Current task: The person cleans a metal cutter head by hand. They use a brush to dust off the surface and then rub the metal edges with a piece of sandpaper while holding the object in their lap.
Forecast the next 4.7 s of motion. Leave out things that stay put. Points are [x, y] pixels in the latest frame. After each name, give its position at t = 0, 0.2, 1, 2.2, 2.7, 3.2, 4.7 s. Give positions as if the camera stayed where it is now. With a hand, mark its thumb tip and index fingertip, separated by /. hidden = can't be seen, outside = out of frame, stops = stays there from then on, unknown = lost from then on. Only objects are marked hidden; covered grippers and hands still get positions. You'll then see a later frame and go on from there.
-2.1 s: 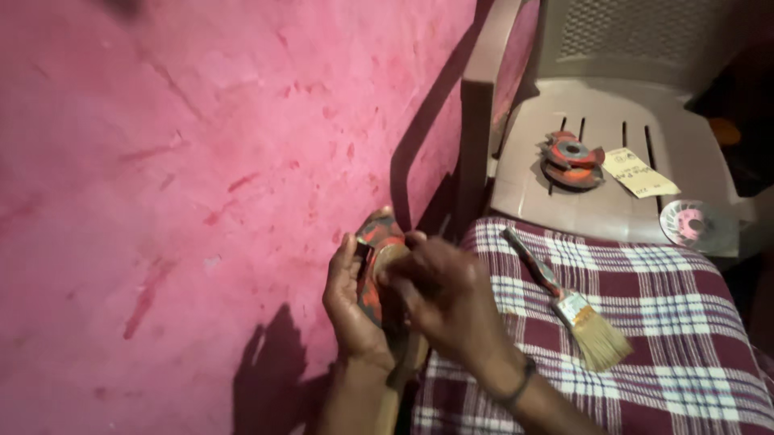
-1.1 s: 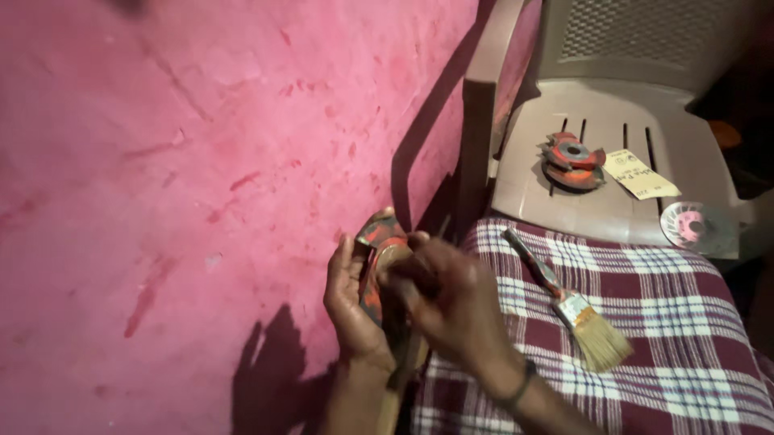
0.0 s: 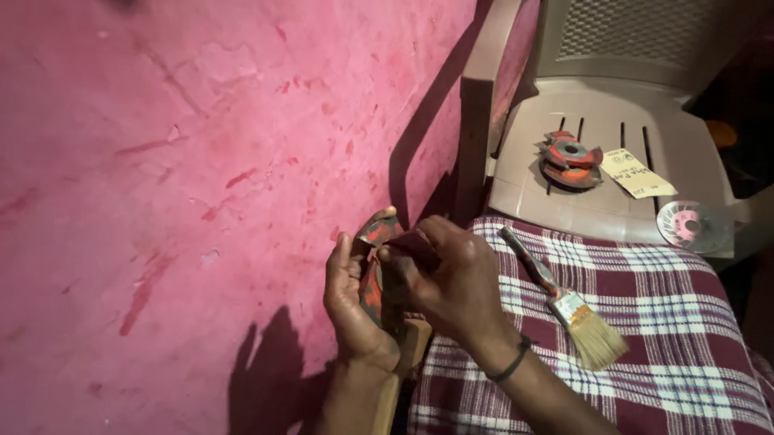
small piece of brown sandpaper: [410, 248] [408, 277] [408, 253] [409, 283] [413, 255] [405, 272] [404, 268]
right hand: [393, 260]/[410, 254] [392, 275]/[398, 264] [391, 266]/[407, 255] [394, 282]/[398, 269] [397, 267]/[409, 254] [394, 281]/[398, 266] [387, 275]/[404, 265]

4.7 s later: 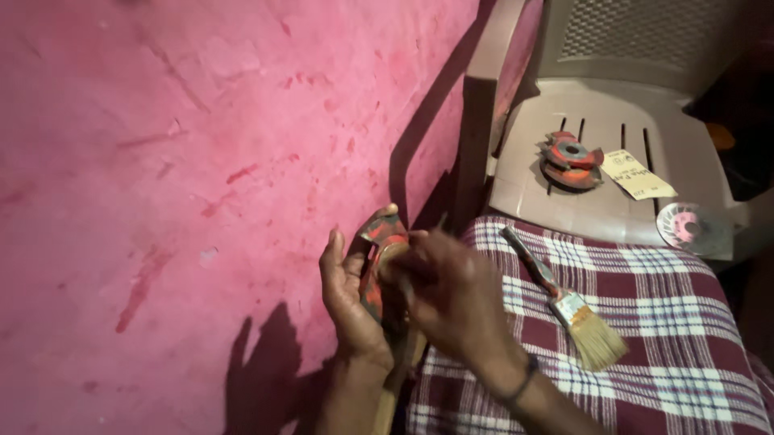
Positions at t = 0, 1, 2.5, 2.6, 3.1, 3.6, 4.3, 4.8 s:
small piece of brown sandpaper: [405, 265] [407, 274] [406, 250] [407, 257] [403, 276] [408, 249] [410, 247] [406, 273]
left hand: [330, 243]/[389, 220] [322, 245]/[383, 220] [324, 238]/[378, 238] [323, 243]/[386, 227] [317, 246]/[381, 225] [323, 240]/[384, 230] [326, 242]/[382, 234] [316, 250]/[381, 232]
right hand: [388, 271]/[405, 262] [388, 278]/[407, 266] [384, 261]/[410, 255] [386, 268]/[407, 261] [382, 278]/[405, 270] [385, 263]/[411, 257] [386, 255]/[413, 250] [384, 277]/[402, 252]

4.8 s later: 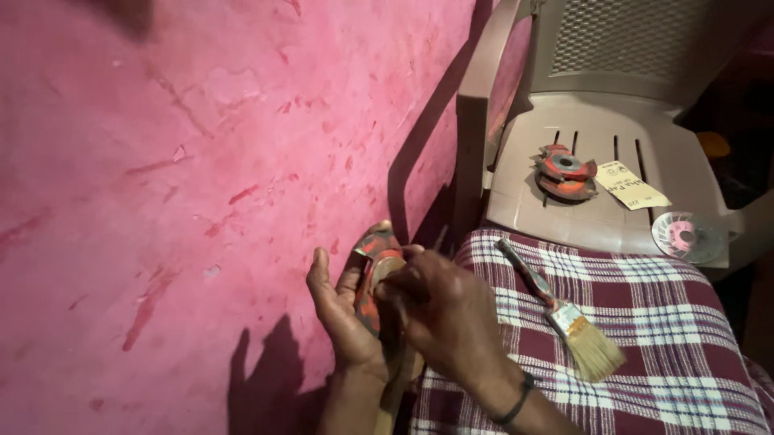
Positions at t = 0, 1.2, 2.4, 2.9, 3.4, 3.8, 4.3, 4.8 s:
small piece of brown sandpaper: [405, 283] [406, 257] [407, 276] [406, 264] [406, 270] [403, 287] [405, 264] [459, 258]
left hand: [317, 260]/[381, 242] [319, 252]/[377, 241] [316, 253]/[384, 229] [321, 255]/[380, 240] [320, 259]/[383, 241] [315, 260]/[382, 236] [316, 254]/[377, 243] [297, 262]/[362, 227]
right hand: [384, 286]/[402, 262] [384, 269]/[403, 262] [383, 285]/[403, 261] [391, 275]/[412, 260] [387, 282]/[403, 264] [379, 290]/[399, 278] [390, 276]/[408, 265] [439, 258]/[435, 259]

